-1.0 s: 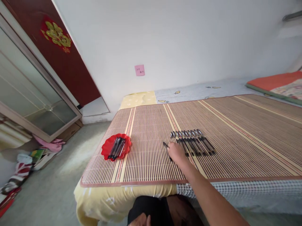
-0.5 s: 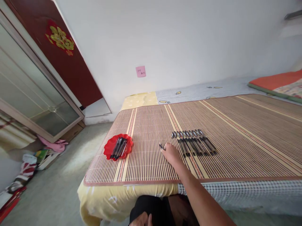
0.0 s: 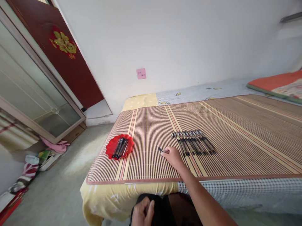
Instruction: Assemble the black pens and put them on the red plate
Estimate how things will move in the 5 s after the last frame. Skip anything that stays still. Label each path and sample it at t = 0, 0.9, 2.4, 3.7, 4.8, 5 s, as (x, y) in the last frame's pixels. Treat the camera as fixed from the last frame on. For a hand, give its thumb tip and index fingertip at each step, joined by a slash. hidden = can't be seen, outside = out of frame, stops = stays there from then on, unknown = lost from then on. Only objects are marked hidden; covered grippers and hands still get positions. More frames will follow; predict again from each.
black pen barrel: (163, 151) (169, 183) (175, 200) (176, 196) (180, 196) (180, 194)
thin pen refill: hidden (172, 178) (207, 170) (183, 180) hidden hidden
left hand: (153, 194)/(152, 208) (176, 193)/(173, 199) (180, 210)/(182, 207) (176, 206)/(185, 213) (180, 208)/(188, 223) (179, 207)/(189, 222)
right hand: (162, 153)/(163, 155) (176, 163)/(171, 164) (226, 161)/(218, 159) (192, 169)/(180, 166) (186, 175)/(182, 179) (186, 170)/(177, 170)

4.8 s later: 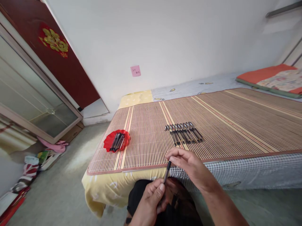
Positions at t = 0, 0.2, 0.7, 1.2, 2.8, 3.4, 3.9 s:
black pen barrel: (167, 174) (166, 172) (166, 170) (164, 169) (148, 173) (147, 175) (157, 178)
pen cap: (167, 127) (167, 127) (167, 127) (167, 127) (162, 137) (161, 153) (163, 158)
left hand: (165, 182)/(172, 193) (164, 181)/(173, 192) (164, 181)/(170, 191) (164, 178)/(170, 187) (149, 180)/(152, 180) (149, 179)/(153, 185) (156, 188)/(161, 192)
right hand: (170, 156)/(168, 160) (171, 152)/(165, 154) (169, 153)/(163, 154) (167, 153)/(161, 153) (161, 137)/(161, 137) (164, 154)/(161, 151) (158, 161)/(162, 163)

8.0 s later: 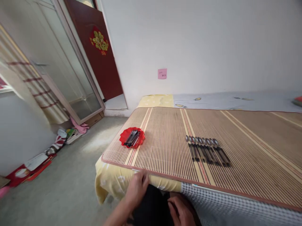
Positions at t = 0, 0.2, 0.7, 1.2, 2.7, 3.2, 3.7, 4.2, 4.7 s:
black pen barrel: (192, 153) (192, 153) (193, 151) (182, 153) (152, 183) (154, 179) (155, 171) (161, 185) (170, 196)
thin pen refill: hidden hidden hidden (192, 151) (188, 148) (178, 153) (168, 165) (180, 187) (203, 189)
left hand: (147, 173)/(145, 181) (156, 206)/(153, 217) (157, 201)/(153, 210) (162, 196)/(157, 204) (154, 184)/(156, 189) (158, 179)/(161, 188) (169, 181)/(167, 182) (175, 198)/(172, 200) (170, 195)/(181, 206)
right hand: (171, 202)/(168, 204) (172, 202)/(169, 205) (195, 157)/(194, 154) (185, 158)/(182, 158) (190, 152)/(190, 152) (178, 152)/(178, 156) (168, 172)/(168, 176) (184, 170)/(178, 170) (222, 175)/(215, 173)

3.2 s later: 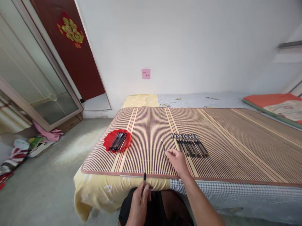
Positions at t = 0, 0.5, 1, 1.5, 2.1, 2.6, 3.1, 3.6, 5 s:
black pen barrel: (144, 183) (145, 177) (152, 191) (162, 201) (167, 202) (169, 209) (170, 203) (174, 206) (172, 202)
thin pen refill: (165, 153) (158, 168) (171, 190) (192, 188) (199, 184) (197, 192) (176, 188) hidden hidden
left hand: (148, 183)/(151, 191) (159, 185)/(158, 185) (167, 202)/(163, 204) (162, 200)/(172, 207) (165, 203)/(174, 214) (170, 207)/(174, 215) (168, 207)/(179, 225) (172, 209)/outside (170, 204)/outside
right hand: (166, 152)/(165, 155) (159, 175)/(158, 179) (174, 172)/(168, 172) (207, 172)/(201, 170) (216, 171)/(210, 169) (211, 176)/(204, 171) (186, 182)/(173, 177) (179, 187)/(174, 192) (174, 181)/(171, 186)

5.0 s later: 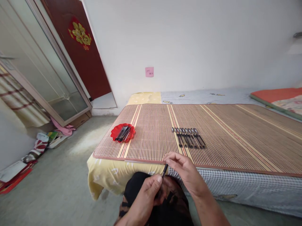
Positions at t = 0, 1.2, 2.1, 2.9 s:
black pen barrel: (164, 173) (160, 169) (149, 162) (152, 166)
pen cap: (173, 130) (173, 130) (168, 132) (160, 148)
left hand: (162, 175)/(168, 192) (162, 173)/(163, 180) (150, 166)/(154, 171) (152, 168)/(156, 176)
right hand: (166, 159)/(165, 163) (160, 155)/(161, 161) (169, 133)/(168, 135) (158, 150)/(160, 151)

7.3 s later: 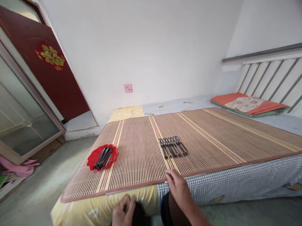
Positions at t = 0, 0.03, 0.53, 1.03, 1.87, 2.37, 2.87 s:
black pen barrel: (165, 153) (165, 153) (164, 151) (157, 155) (141, 153) stops
thin pen refill: hidden hidden hidden (165, 150) (165, 151) (158, 155) (152, 155)
left hand: (133, 194)/(125, 211) (132, 185)/(125, 201) (134, 147)/(133, 158) unknown
right hand: (168, 173)/(165, 174) (168, 169)/(165, 169) (165, 157)/(165, 157) (163, 161)/(161, 160) (168, 153)/(166, 151) (164, 154)/(161, 153) (155, 157)/(156, 161)

